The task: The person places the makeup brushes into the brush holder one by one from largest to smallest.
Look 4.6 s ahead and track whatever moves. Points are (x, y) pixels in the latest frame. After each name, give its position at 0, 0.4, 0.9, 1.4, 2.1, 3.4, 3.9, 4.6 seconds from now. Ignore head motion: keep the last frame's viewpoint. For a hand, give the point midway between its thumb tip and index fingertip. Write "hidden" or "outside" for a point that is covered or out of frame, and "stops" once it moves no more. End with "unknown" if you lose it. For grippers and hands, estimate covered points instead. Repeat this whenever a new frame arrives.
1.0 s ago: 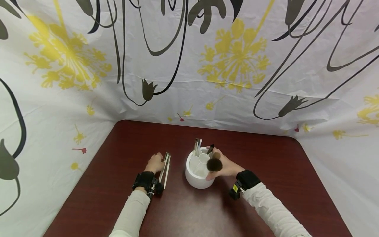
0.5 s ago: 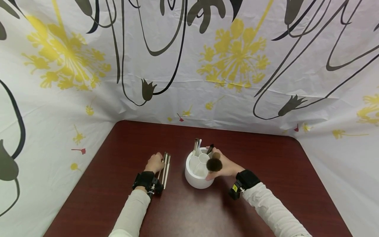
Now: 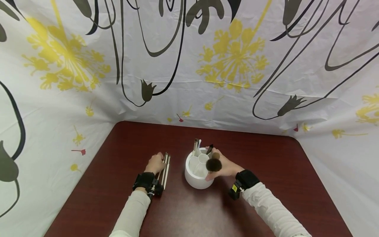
thin dark-tipped makeup brush: (162, 168) (160, 167) (162, 163) (167, 157) (175, 154) (186, 149) (189, 152) (190, 154)
left hand: (165, 162) (165, 162) (166, 159) (170, 155) (178, 149) (188, 145) (191, 148) (192, 150)

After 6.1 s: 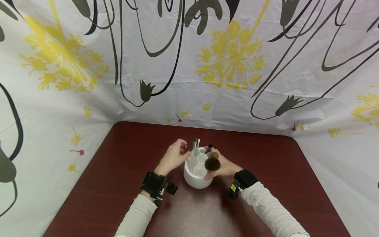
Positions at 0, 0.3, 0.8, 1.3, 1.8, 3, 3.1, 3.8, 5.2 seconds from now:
slim white makeup brush: (162, 173) (162, 173) (162, 173) (162, 173) (162, 173) (160, 169) (160, 169) (161, 167) (177, 150)
left hand: (190, 149) (182, 146) (172, 147) (167, 149) (165, 153) (164, 161) (164, 161) (165, 159) (179, 143)

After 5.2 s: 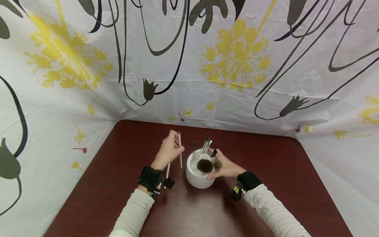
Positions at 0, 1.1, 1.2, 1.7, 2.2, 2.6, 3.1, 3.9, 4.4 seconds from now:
slim white makeup brush: (180, 150) (189, 146) (189, 146) (191, 148) (192, 150) stops
left hand: (181, 143) (190, 140) (190, 140) (192, 143) (193, 146) (193, 147) (193, 149) (182, 141) (175, 146)

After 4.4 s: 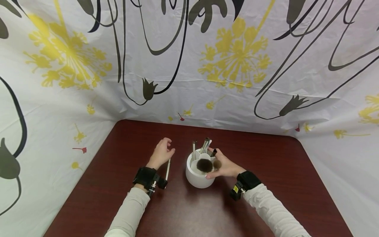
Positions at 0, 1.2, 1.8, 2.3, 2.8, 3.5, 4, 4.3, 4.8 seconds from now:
slim white makeup brush: (168, 171) (168, 171) (168, 171) (169, 166) (177, 157) (185, 149) (190, 148) (191, 150) (191, 153)
left hand: (174, 146) (173, 163) (173, 163) (175, 158) (182, 149) (188, 143) (190, 142) (191, 145) (192, 149)

